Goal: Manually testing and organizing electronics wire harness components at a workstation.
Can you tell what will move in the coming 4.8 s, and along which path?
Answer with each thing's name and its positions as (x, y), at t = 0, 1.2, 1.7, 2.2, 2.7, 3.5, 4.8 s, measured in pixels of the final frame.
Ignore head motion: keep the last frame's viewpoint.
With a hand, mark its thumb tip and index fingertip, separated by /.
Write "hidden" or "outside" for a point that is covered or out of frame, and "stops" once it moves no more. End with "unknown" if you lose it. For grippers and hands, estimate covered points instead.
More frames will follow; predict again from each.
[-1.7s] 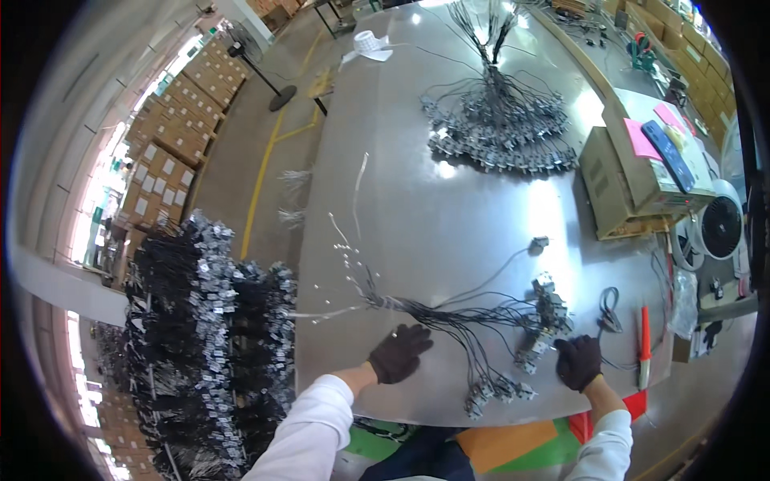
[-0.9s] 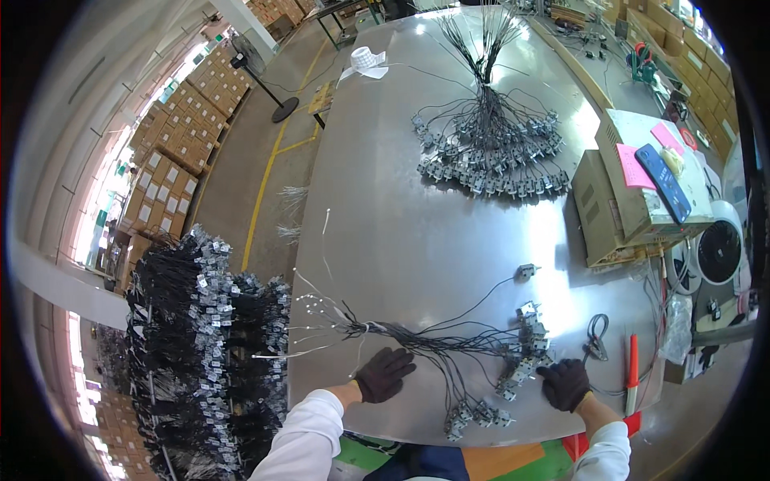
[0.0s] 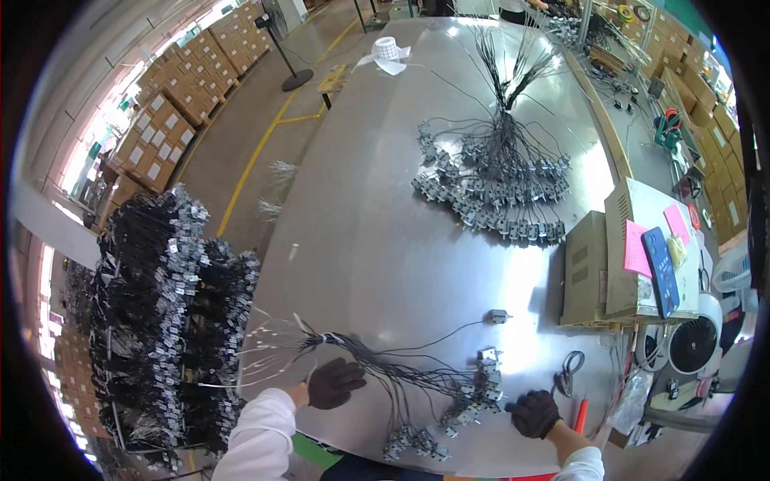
tied bundle of black wires with metal switches: (397, 370) (397, 370) (397, 370) (397, 370) (397, 370) (397, 370) outside
left hand: (348, 395)/(361, 383) (369, 427)/(380, 419) (350, 438)/(360, 430) (341, 456)/(352, 449) (324, 463)/(335, 459) outside (351, 468)/(332, 460)
right hand: (514, 416)/(509, 409) (505, 443)/(500, 435) (481, 458)/(476, 453) (468, 475)/(463, 471) outside outside outside

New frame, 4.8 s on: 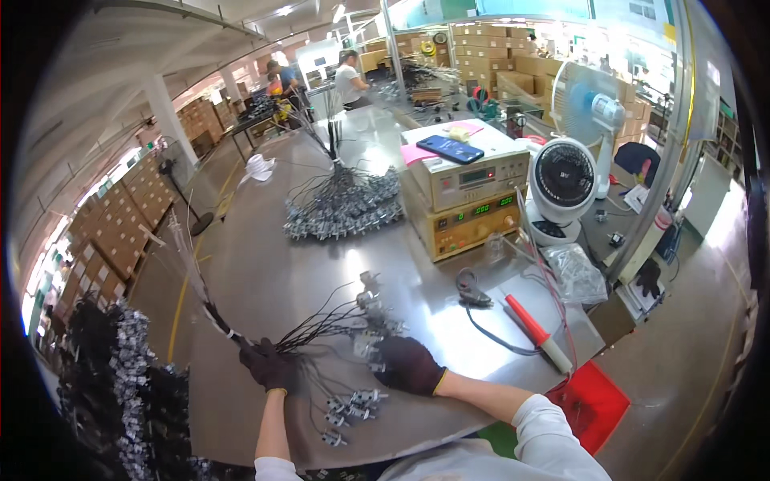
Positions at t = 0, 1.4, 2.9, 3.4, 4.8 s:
tied bundle of black wires with metal switches: (301, 343) (327, 324) (329, 323) (341, 325) (344, 308)
left hand: (269, 340)/(248, 335) (276, 305)/(258, 297) (378, 370)/(386, 342) (373, 362)/(379, 337) (371, 349)/(370, 319)
right hand: (382, 367)/(381, 350) (341, 331)/(338, 308) (397, 354)/(380, 340) (390, 326)/(393, 293) (381, 256)/(382, 245)

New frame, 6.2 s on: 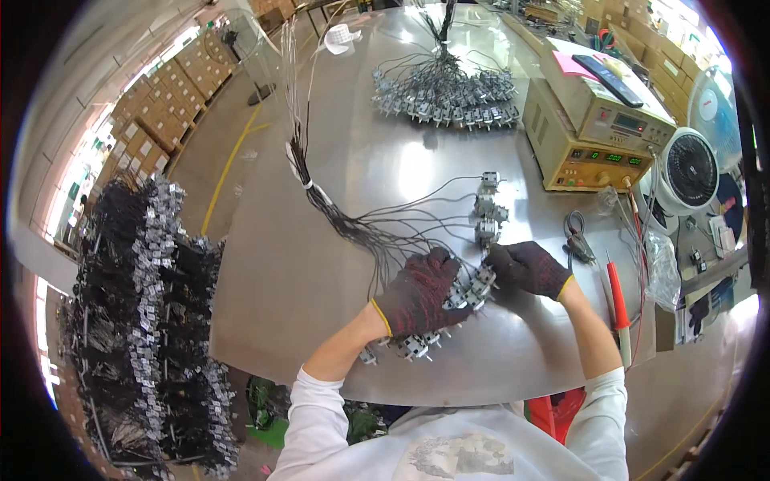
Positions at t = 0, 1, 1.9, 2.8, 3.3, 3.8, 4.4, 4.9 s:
tied bundle of black wires with metal switches: (391, 238) (395, 246) (399, 248) (388, 246) (387, 247) (380, 248) (386, 245) (385, 253)
left hand: (462, 314)/(451, 269) (456, 320)/(446, 282) (454, 327)/(450, 285) (447, 324)/(442, 281) (447, 323)/(442, 288) (441, 325)/(441, 285) (428, 314)/(436, 280) (367, 273)/(383, 253)
right hand: (496, 254)/(494, 252) (500, 252)/(495, 236) (489, 259)/(501, 256) (497, 244)/(503, 220) (489, 241)/(480, 222) (480, 214)/(487, 173) (475, 237)/(474, 215) (479, 240)/(474, 225)

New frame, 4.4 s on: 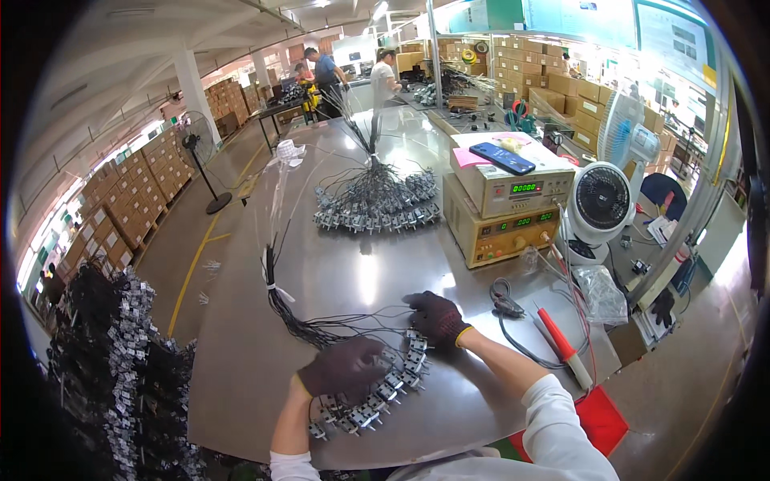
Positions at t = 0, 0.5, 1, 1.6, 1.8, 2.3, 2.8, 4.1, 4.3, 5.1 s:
tied bundle of black wires with metal switches: (337, 333) (337, 340) (366, 339) (364, 352) (364, 351) (361, 351) (368, 350) stops
black test clips with gray cable: (507, 305) (507, 305) (507, 305) (507, 305) (507, 305) (504, 286) (461, 293) (447, 306) (443, 304) (472, 311)
left hand: (378, 380)/(380, 353) (325, 359)/(336, 340) (369, 343)/(376, 321) (368, 347)/(376, 338) (369, 347)/(377, 337) (367, 346)/(375, 337) (367, 349)/(375, 335) (367, 342)/(375, 330) stops
right hand: (411, 317)/(407, 299) (412, 318)/(407, 307) (428, 319)/(421, 307) (463, 309)/(463, 287) (489, 310)/(498, 279) (493, 299)/(504, 283) (454, 295)/(452, 291) (436, 314)/(429, 307) (435, 313)/(430, 303) (456, 312)/(448, 306)

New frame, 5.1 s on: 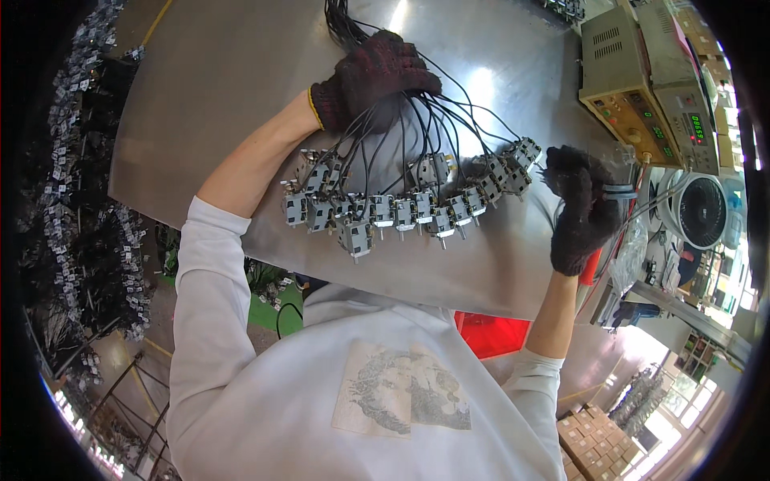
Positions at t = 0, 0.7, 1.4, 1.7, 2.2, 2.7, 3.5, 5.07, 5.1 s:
tied bundle of black wires with metal switches: (401, 111) (403, 110) (402, 109) (403, 109) (411, 111) (415, 110) (418, 110) (424, 76) (426, 76)
black test clips with gray cable: (592, 190) (553, 171) (546, 187) (548, 221) (561, 194) (553, 201) (551, 244) (551, 196) (552, 198)
left hand: (411, 93)/(435, 84) (409, 92)/(437, 83) (401, 94)/(436, 83) (398, 97)/(437, 83) (410, 94)/(442, 78) (414, 97)/(446, 79) (415, 100)/(448, 79) (460, 176)/(474, 139) (457, 178)/(469, 139)
right hand: (573, 169)/(567, 149) (533, 159)/(533, 136) (522, 180)/(531, 155) (521, 197)/(525, 171) (544, 179)/(542, 159) (522, 187)/(524, 165) (523, 216)/(534, 193) (521, 220)/(551, 171) (519, 222)/(552, 170)

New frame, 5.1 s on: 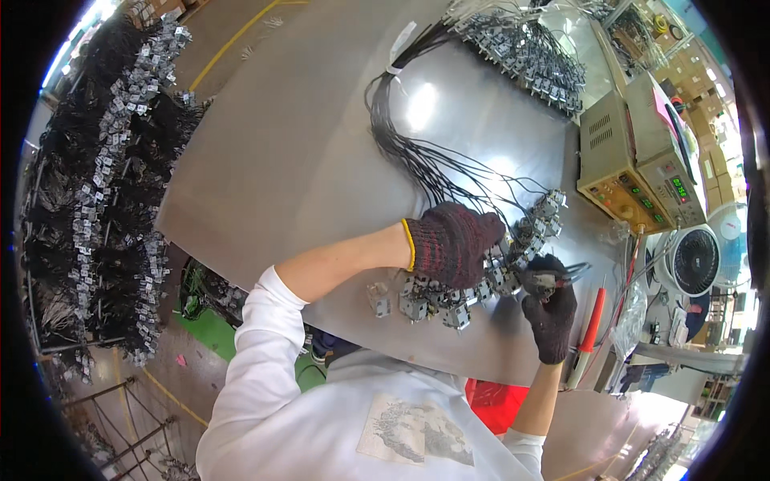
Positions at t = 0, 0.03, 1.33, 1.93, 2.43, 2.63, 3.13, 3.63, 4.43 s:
tied bundle of black wires with metal switches: (451, 186) (453, 186) (444, 175) (443, 174) (454, 175) (445, 169) (446, 170) (426, 178) (408, 195)
black test clips with gray cable: (544, 279) (545, 280) (523, 293) (535, 288) (544, 286) (557, 280) (569, 270) (519, 304) (528, 296)
left hand: (475, 267)/(487, 237) (472, 268)/(483, 236) (463, 245)/(491, 245) (477, 254)/(490, 246) (491, 259)/(489, 245) (495, 267)/(487, 247) (509, 263)/(497, 242) (452, 288)/(484, 262) (412, 325)/(471, 262)
right hand: (520, 299)/(545, 259) (519, 301)/(547, 257) (511, 255)/(511, 234) (499, 272)/(498, 232) (513, 261)/(512, 227) (527, 247)/(523, 218) (533, 235)/(530, 207) (507, 339)/(543, 286) (508, 292)/(524, 272)

